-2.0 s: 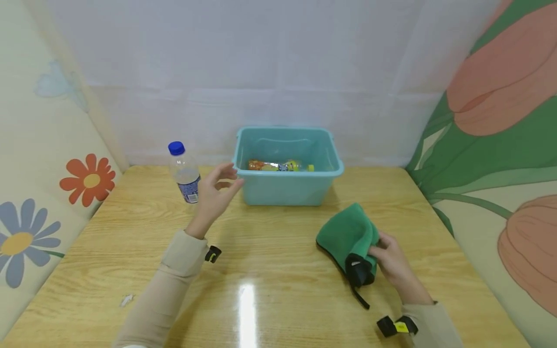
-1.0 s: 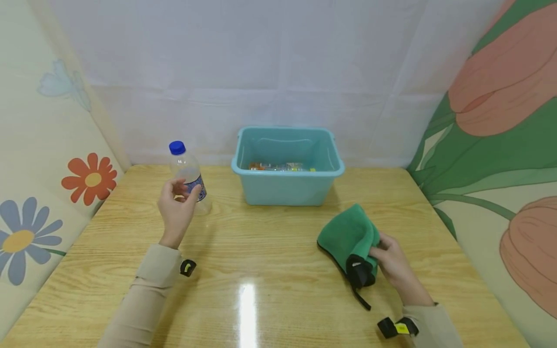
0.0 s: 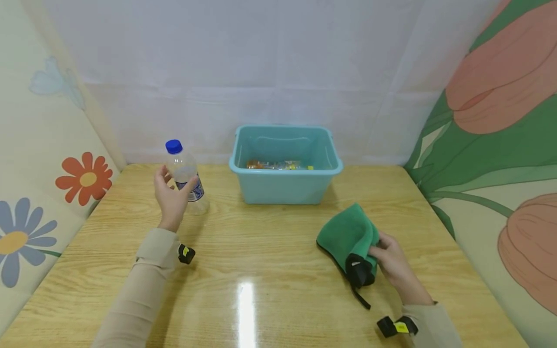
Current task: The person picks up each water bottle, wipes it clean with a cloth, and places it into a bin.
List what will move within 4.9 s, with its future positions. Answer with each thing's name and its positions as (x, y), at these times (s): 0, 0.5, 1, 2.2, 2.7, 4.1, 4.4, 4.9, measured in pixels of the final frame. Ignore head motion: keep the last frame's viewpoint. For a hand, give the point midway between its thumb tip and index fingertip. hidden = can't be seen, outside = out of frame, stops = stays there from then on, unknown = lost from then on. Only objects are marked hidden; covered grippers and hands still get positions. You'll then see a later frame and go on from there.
clear plastic bottle with blue cap: (185, 178) (187, 178) (197, 186) (227, 194) (246, 200) (281, 224) stops
green cloth with black trim: (349, 243) (349, 243) (349, 245) (349, 244) (348, 244) (325, 213) (318, 209) (310, 205)
left hand: (182, 169) (185, 172) (197, 180) (227, 190) (249, 199) (285, 221) stops
right hand: (367, 242) (367, 243) (367, 243) (367, 244) (366, 244) (338, 215) (330, 212) (316, 207)

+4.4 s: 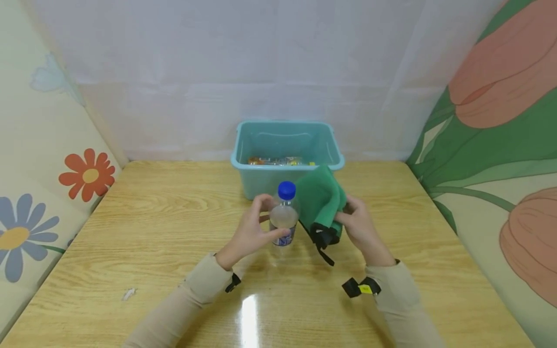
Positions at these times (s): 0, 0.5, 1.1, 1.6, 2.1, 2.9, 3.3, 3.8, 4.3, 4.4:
green cloth with black trim: (320, 204) (312, 201) (305, 203) (304, 215) (305, 225) (311, 208) (323, 209) stops
left hand: (287, 217) (286, 214) (286, 213) (286, 213) (285, 213) (285, 213) (283, 212) (282, 212) (282, 206) (283, 205)
right hand: (332, 207) (317, 203) (306, 209) (302, 216) (299, 221) (316, 212) (336, 211) (339, 214) (337, 213) (335, 211)

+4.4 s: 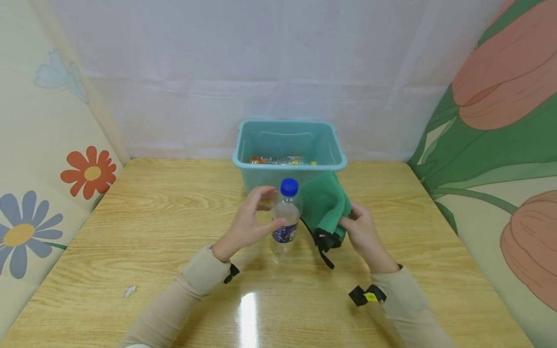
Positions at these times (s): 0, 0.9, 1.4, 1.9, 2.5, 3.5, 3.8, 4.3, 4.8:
green cloth with black trim: (326, 209) (313, 206) (309, 212) (308, 218) (306, 223) (314, 213) (318, 211) (323, 212) (321, 207)
right hand: (337, 212) (318, 209) (312, 216) (305, 220) (299, 223) (316, 215) (321, 212) (329, 210) (328, 207)

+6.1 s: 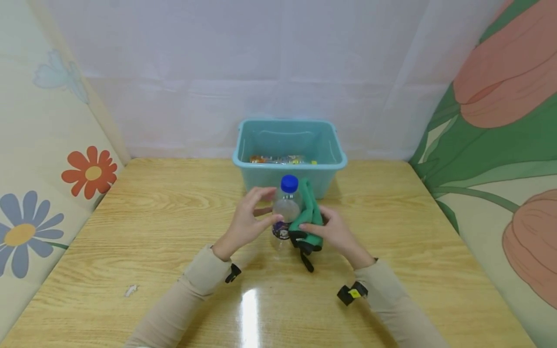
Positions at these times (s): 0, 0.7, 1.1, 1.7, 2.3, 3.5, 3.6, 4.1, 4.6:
green cloth with black trim: (308, 217) (306, 226) (311, 221) (321, 214) (322, 208) (313, 202) (311, 205) (307, 215) (306, 224)
right hand: (305, 220) (301, 225) (312, 220) (326, 215) (328, 209) (313, 206) (311, 209) (302, 219) (302, 226)

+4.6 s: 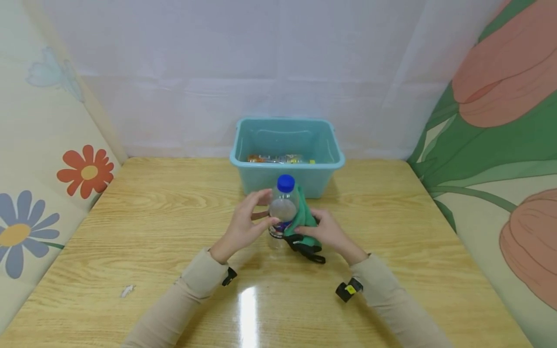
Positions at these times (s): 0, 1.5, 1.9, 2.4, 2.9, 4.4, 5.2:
green cloth with black trim: (304, 224) (320, 214) (320, 207) (315, 202) (312, 206) (308, 221) (318, 215)
right hand: (299, 226) (326, 217) (324, 210) (317, 206) (311, 210) (307, 224) (324, 219)

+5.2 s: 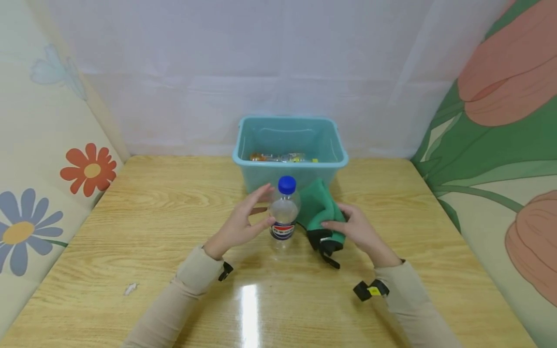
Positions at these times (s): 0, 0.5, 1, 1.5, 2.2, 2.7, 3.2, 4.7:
clear plastic bottle with blue cap: (284, 215) (284, 215) (283, 215) (283, 214) (282, 214) (283, 215) (283, 216) (283, 134)
green cloth with black trim: (321, 215) (321, 201) (315, 199) (312, 202) (306, 212) (309, 226) (325, 222) (358, 229)
left hand: (276, 203) (276, 206) (281, 208) (280, 207) (279, 206) (279, 207) (278, 210) (281, 131)
right hand: (327, 219) (324, 205) (318, 206) (312, 207) (304, 218) (305, 226) (330, 224) (370, 231)

